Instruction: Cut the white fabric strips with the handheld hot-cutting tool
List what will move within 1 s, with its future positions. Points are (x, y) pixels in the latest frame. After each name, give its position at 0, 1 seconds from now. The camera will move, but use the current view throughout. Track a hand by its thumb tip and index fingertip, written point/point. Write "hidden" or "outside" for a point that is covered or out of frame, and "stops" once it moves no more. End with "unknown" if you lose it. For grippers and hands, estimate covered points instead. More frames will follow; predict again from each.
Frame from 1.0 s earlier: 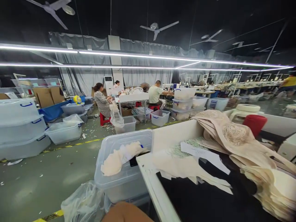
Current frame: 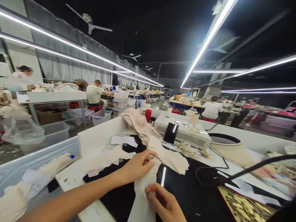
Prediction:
white fabric piece: (145, 184) (163, 155)
left hand: (154, 164)/(157, 158) (149, 136)/(147, 134)
right hand: (148, 193)/(147, 196) (180, 153)/(180, 151)

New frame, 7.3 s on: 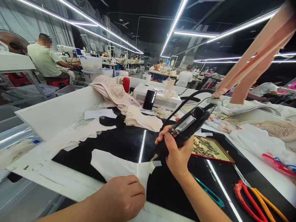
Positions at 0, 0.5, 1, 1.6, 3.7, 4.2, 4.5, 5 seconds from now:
black handheld hot-cutting tool: (184, 129) (184, 128) (193, 131) (189, 129) hidden (190, 149) (197, 148) (196, 149)
white fabric piece: (124, 168) (123, 169) (113, 166) (116, 168) hidden (131, 161) (127, 158) (125, 157)
left hand: (139, 194)/(138, 208) (145, 199)/(142, 206) (151, 167)/(151, 162) (146, 165)/(147, 169) unknown
right hand: (164, 131)/(174, 126) (165, 131)/(175, 124) (173, 132)/(183, 129) (168, 131)/(178, 128) unknown

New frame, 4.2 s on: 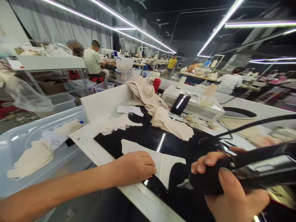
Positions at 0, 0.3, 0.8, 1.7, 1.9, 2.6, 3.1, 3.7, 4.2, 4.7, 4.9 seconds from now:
black handheld hot-cutting tool: (247, 171) (263, 175) (261, 175) (258, 178) (260, 178) (258, 177) (254, 177) (256, 178) (257, 173) (252, 171) (252, 171)
white fabric piece: (155, 160) (151, 157) (149, 154) (146, 153) stops
left hand: (156, 174)/(154, 177) (164, 183)/(161, 188) (164, 183)/(167, 188) (168, 182)/(168, 182) (168, 178)/(169, 181) (160, 176)/(167, 187) (160, 178)/(166, 186) (158, 176)/(165, 184) stops
right hand: (218, 165)/(235, 150) (219, 168)/(230, 153) (214, 169)/(227, 154) (211, 173)/(225, 158) (211, 173)/(226, 159) (212, 173)/(224, 157) (212, 172)/(225, 158) (211, 171)/(225, 158) (213, 167)/(226, 154) (207, 164)/(221, 153) (210, 166)/(223, 154)

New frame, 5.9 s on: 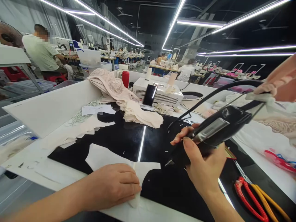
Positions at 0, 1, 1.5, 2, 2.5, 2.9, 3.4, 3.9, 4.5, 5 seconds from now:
black handheld hot-cutting tool: (210, 134) (209, 135) (209, 136) (210, 140) (208, 138) (210, 139) (214, 142) (196, 137) (205, 140) (207, 144)
white fabric piece: (119, 160) (110, 162) (110, 162) (109, 162) (108, 161) (112, 162) stops
left hand: (139, 192)/(142, 192) (150, 173)/(157, 170) (150, 172)/(157, 170) (149, 172)/(157, 170) (145, 171)/(153, 173) (140, 174)/(149, 178) (140, 174)/(150, 179) stops
right hand: (181, 135)/(192, 128) (181, 138)/(192, 128) (183, 137)/(191, 128) (185, 140)/(192, 131) (183, 139)/(191, 130) (183, 140)/(191, 131) (185, 143)/(194, 133) (174, 139)/(181, 129) (181, 141)/(188, 132) (182, 145)/(188, 134)

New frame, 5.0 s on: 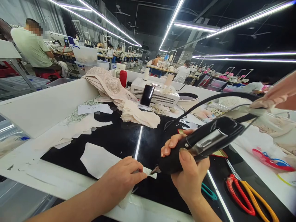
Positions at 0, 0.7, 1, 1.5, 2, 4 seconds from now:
black handheld hot-cutting tool: (203, 143) (205, 146) (207, 148) (214, 156) (211, 152) hidden
white fabric piece: (109, 162) (109, 162) (109, 162) (111, 161) (116, 164) (122, 163)
left hand: (135, 175)/(146, 180) (136, 175)/(146, 179) (128, 174)/(143, 173) (126, 176)/(140, 175) (147, 206)/(147, 178) (147, 200)/(142, 178)
right hand: (179, 144)/(185, 134) (181, 148)/(187, 137) (180, 149)/(187, 139) (183, 158)/(191, 144) (180, 154)/(187, 142) unknown

